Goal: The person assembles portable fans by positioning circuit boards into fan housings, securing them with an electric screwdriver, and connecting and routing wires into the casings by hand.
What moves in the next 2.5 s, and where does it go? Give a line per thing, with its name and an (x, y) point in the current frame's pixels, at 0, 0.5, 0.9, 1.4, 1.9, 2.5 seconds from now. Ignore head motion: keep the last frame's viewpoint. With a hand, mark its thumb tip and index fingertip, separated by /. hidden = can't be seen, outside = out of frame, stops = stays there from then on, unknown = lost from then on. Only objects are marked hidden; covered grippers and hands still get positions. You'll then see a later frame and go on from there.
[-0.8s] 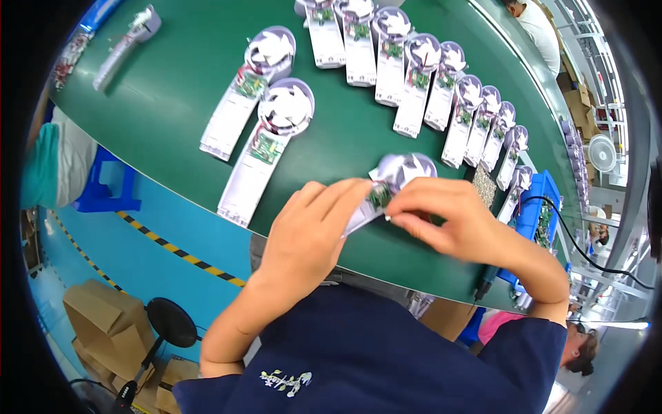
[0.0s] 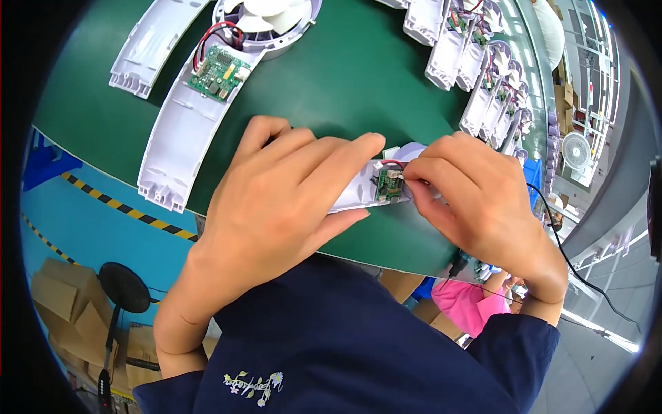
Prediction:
right hand: (418, 181)/(423, 167) (426, 185)/(426, 170) (433, 181)/(422, 170) (430, 180)/(425, 171) (422, 168)/(425, 161) (413, 159)/(417, 149)

